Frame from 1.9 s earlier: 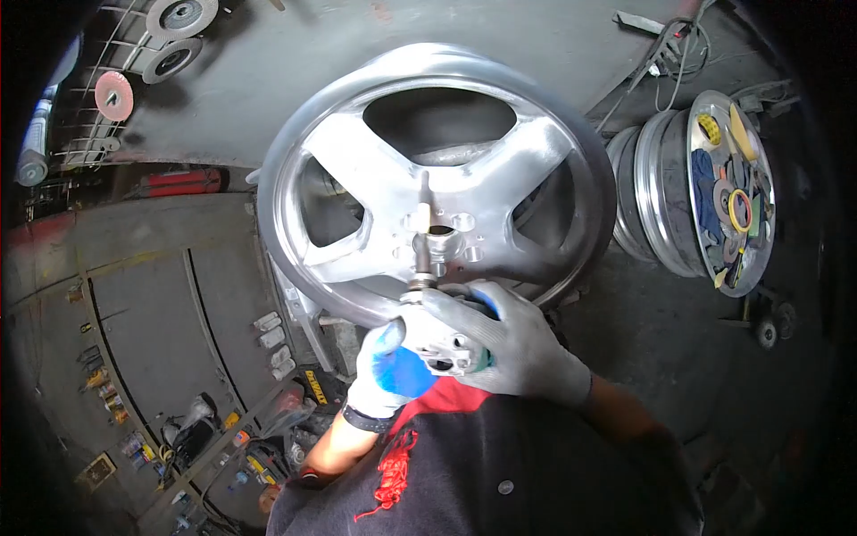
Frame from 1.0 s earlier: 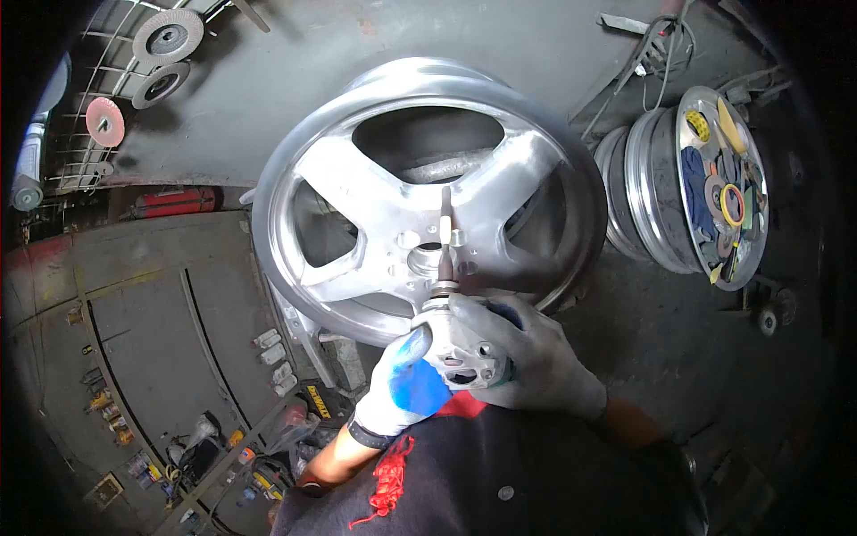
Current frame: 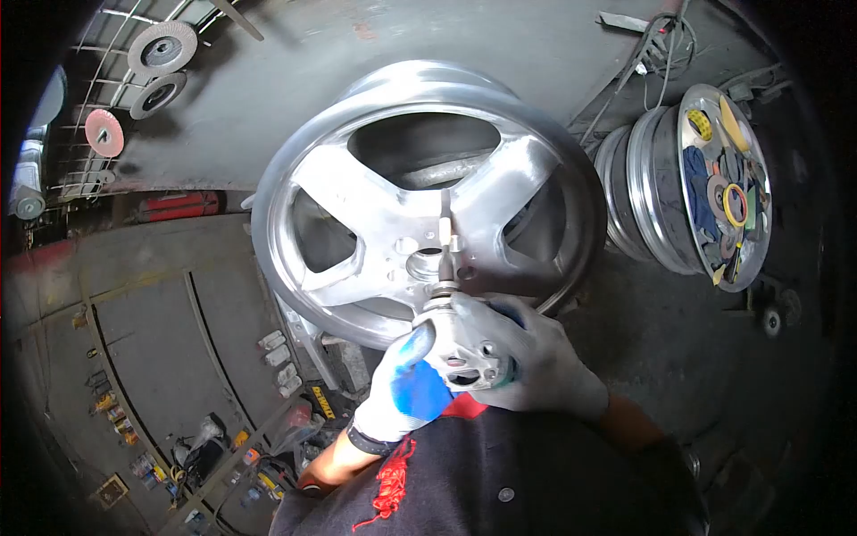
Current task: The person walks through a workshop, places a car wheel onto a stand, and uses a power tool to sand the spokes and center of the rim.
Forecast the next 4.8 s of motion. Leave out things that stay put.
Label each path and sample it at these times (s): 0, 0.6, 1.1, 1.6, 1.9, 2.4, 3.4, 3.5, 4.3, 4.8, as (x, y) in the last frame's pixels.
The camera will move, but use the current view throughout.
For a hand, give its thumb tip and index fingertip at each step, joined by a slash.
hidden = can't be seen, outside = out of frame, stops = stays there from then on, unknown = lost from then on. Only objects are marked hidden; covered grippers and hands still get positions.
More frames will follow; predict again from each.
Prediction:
angle grinder with sanding spindle: (453, 331) (448, 328) (434, 325) (466, 323) (420, 317) (421, 318) (424, 326) (441, 326) (453, 328) (455, 324)
left hand: (405, 327)/(458, 302) (402, 319)/(454, 297) (394, 313)/(444, 292) (425, 309)/(476, 290) (376, 305)/(432, 280) (383, 306)/(436, 284) (386, 310)/(442, 289) (399, 309)/(452, 289) (419, 314)/(464, 296) (420, 303)/(471, 288)
right hand: (474, 380)/(457, 299) (470, 376)/(454, 290) (462, 377)/(442, 288) (485, 377)/(485, 294) (452, 371)/(432, 278) (454, 373)/(431, 279) (457, 376)/(435, 290) (468, 377)/(450, 290) (475, 378)/(469, 295) (475, 376)/(470, 288)

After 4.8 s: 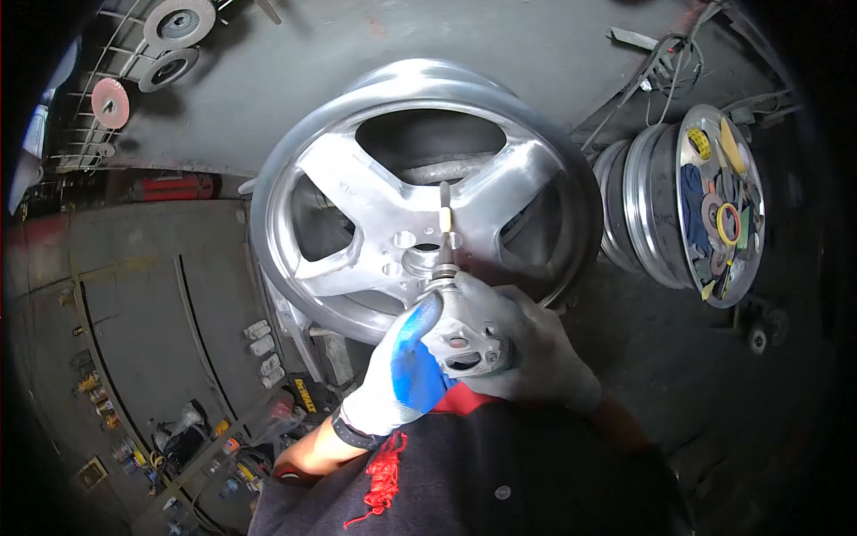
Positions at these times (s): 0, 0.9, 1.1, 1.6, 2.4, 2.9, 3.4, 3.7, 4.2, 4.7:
angle grinder with sanding spindle: (451, 318) (465, 319) (446, 321) (459, 323) (434, 319) (419, 320) (418, 325) (425, 327) (400, 323) (421, 321)
right hand: (468, 371)/(469, 283) (475, 372)/(482, 290) (464, 374)/(465, 293) (465, 375)/(472, 297) (451, 375)/(449, 283) (441, 374)/(432, 284) (440, 376)/(429, 288) (446, 380)/(438, 292) (424, 369)/(413, 287) (443, 372)/(435, 283)

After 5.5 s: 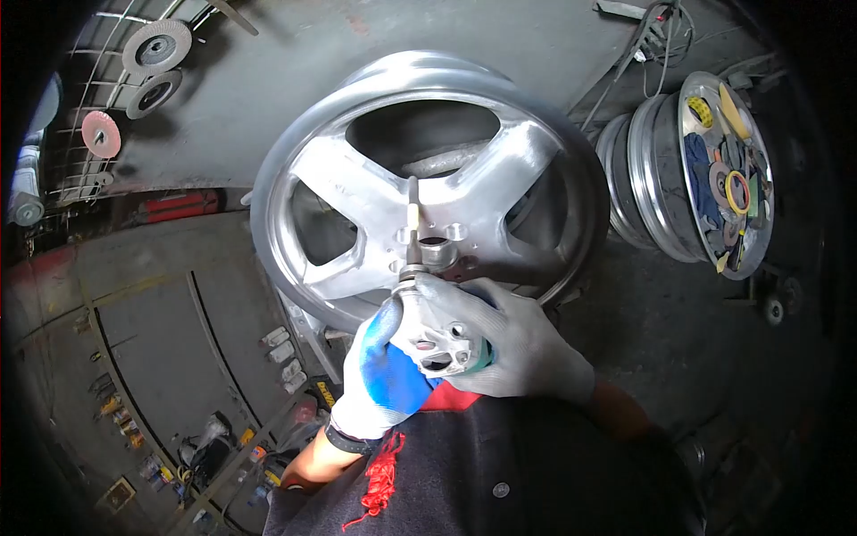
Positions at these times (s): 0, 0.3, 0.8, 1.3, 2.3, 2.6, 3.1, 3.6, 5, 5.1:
angle grinder with sanding spindle: (422, 316) (420, 317) (453, 316) (436, 312) (489, 307) (470, 318) (474, 320) (481, 330) (472, 339) (459, 337)
left hand: (378, 297)/(434, 281) (375, 298)/(431, 279) (415, 296)/(467, 279) (394, 292)/(449, 274) (450, 291)/(498, 276) (442, 305)/(480, 287) (460, 349)/(482, 307) (458, 340)/(485, 300) (447, 336)/(480, 331) (430, 334)/(469, 314)
right hand: (451, 367)/(432, 273) (450, 367)/(434, 278) (475, 368)/(467, 276) (463, 367)/(449, 272) (503, 362)/(501, 275) (490, 371)/(471, 284) (490, 366)/(473, 282) (512, 362)/(484, 304) (496, 368)/(465, 313) (483, 368)/(447, 314)

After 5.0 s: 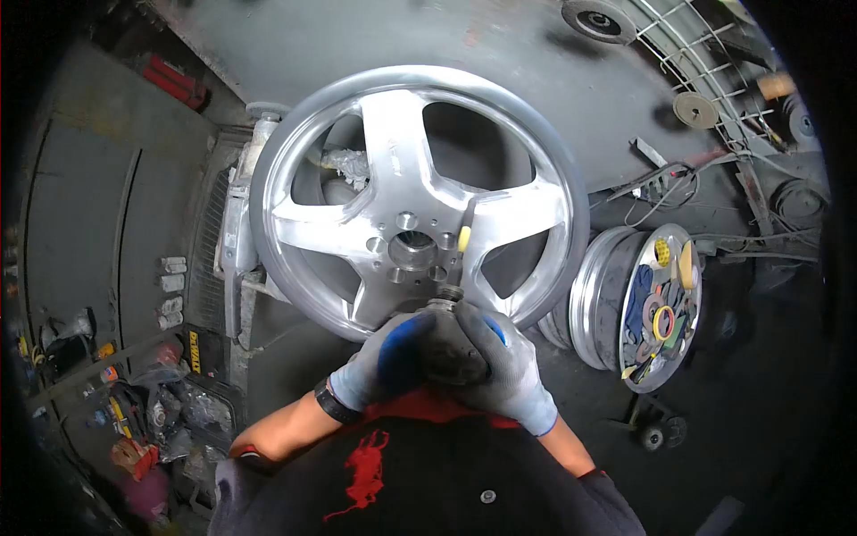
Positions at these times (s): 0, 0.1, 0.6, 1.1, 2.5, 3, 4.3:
angle grinder with sanding spindle: (446, 332) (434, 327) (442, 326) (427, 319) (446, 302) (435, 302) (436, 295)
left hand: (426, 321)/(455, 328) (408, 313)/(444, 312) (422, 373)/(442, 339) (437, 387)/(436, 322) (458, 389)/(447, 326) (444, 387)/(439, 326) (450, 383)/(447, 331)
right hand: (448, 371)/(458, 304) (439, 365)/(447, 297) (453, 371)/(471, 297) (447, 370)/(465, 293) (468, 368)/(498, 277) (463, 364)/(490, 275) (461, 360)/(491, 268)

